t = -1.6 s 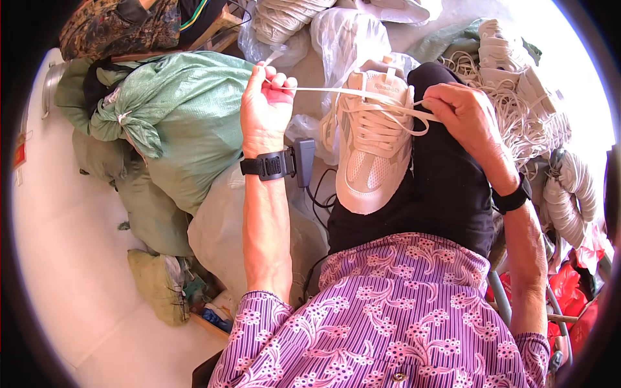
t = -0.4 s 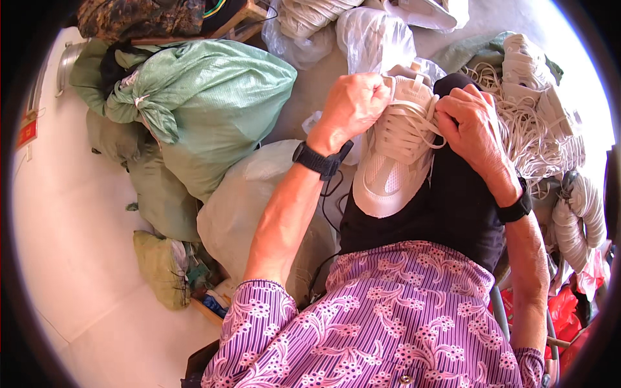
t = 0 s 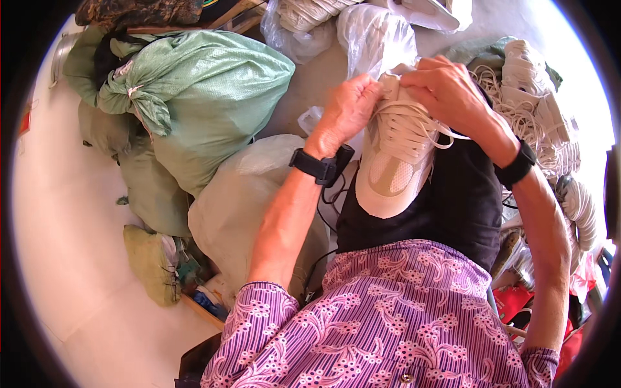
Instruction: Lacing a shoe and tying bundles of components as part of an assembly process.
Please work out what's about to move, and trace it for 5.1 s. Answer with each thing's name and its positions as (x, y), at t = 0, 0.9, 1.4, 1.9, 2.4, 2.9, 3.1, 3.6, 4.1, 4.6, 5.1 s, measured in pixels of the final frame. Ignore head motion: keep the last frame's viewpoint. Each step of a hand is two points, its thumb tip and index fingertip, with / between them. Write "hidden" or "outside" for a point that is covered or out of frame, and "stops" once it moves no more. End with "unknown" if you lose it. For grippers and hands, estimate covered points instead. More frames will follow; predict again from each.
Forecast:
laced beige shoe upper: (398, 145) (396, 147) (402, 150) (398, 152) (400, 146) (398, 145) (397, 143) (406, 95) (457, 95) (368, 114) hidden
cream flat shoelace: (408, 120) (405, 117) (428, 124) (416, 135) (401, 118) (403, 118) (407, 119) (407, 71) (457, 71) (355, 101) hidden
unlaced beige shoe upper stack: hidden hidden hidden hidden hidden hidden hidden hidden (371, 110) (296, 37) (370, 86)
left hand: (383, 85)/(379, 98) (382, 74)/(382, 81) (422, 92)/(419, 86) (429, 112)/(426, 106) (371, 56)/(357, 55) (374, 100)/(364, 109) (390, 95)/(364, 85) (361, 45)/(357, 40) (372, 140)/(352, 115) (286, 67)/(282, 58) (336, 68)/(310, 36)
right hand: (419, 86)/(414, 84) (451, 85)/(450, 83) (454, 113)/(458, 114) (445, 116)/(450, 118) (445, 136)/(451, 134) (445, 135)/(453, 135) (447, 127)/(452, 118) (464, 55)/(447, 58) (515, 81)/(495, 69) (433, 90)/(409, 82) (419, 106)/(406, 99)

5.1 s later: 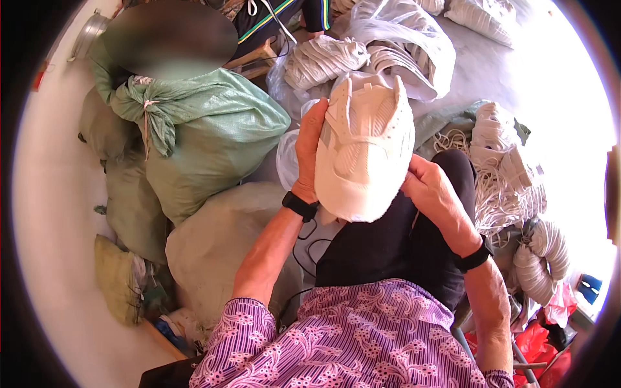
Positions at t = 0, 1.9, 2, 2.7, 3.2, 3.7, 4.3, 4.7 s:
unlaced beige shoe upper stack: (364, 150) (355, 198) (355, 197) (380, 194) stops
cream flat shoelace: hidden (465, 233) (464, 237) (480, 208) (446, 200) (408, 214) (387, 223) (398, 225)
left hand: (340, 132)/(324, 102) (371, 145)/(370, 141) (370, 143)/(369, 139) (429, 173)/(419, 176) (329, 77)/(321, 91) (199, 122)/(201, 131) (302, 143)/(312, 152) (276, 140)/(288, 145)
right hand: (401, 169)/(391, 163) (474, 228)/(472, 230) (471, 234)/(469, 235) (464, 230)/(466, 232) (496, 263)/(499, 258) (561, 254)/(566, 243) (434, 247)/(434, 250) (482, 269)/(483, 275)

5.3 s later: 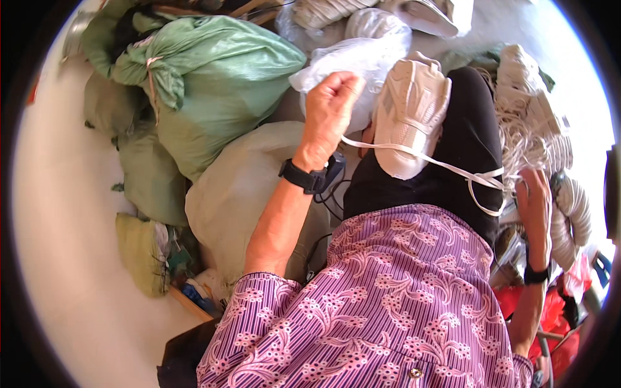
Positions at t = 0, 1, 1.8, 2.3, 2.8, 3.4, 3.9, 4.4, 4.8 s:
cream flat shoelace: (446, 167) (440, 170) (435, 174) (475, 172) (442, 158) (382, 114) (438, 155) (425, 124) (462, 132)
left hand: (358, 79)/(361, 83) (417, 123)/(411, 119) (420, 130)/(420, 121) (446, 173)/(445, 155) (385, 146)/(392, 151) (140, 137)/(146, 145) (91, 210)/(91, 217) (215, 117)/(242, 116) (458, 142)/(464, 142)
right hand: (522, 183)/(523, 176) (446, 128)/(445, 126) (435, 128)/(438, 128) (489, 129)/(491, 124) (448, 132)/(437, 116) (555, 151)/(550, 135) unknown

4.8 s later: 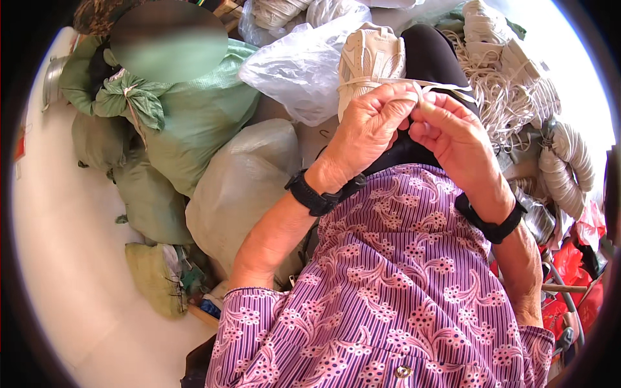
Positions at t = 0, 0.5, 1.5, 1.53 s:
cream flat shoelace: (412, 85) (427, 85) stops
left hand: (409, 97)/(421, 97) (408, 125)/(415, 100) (401, 115)/(413, 116) (402, 115)/(416, 117)
right hand: (435, 103)/(424, 100) (428, 107)/(423, 117) (409, 128)/(399, 145) (410, 129)/(401, 143)

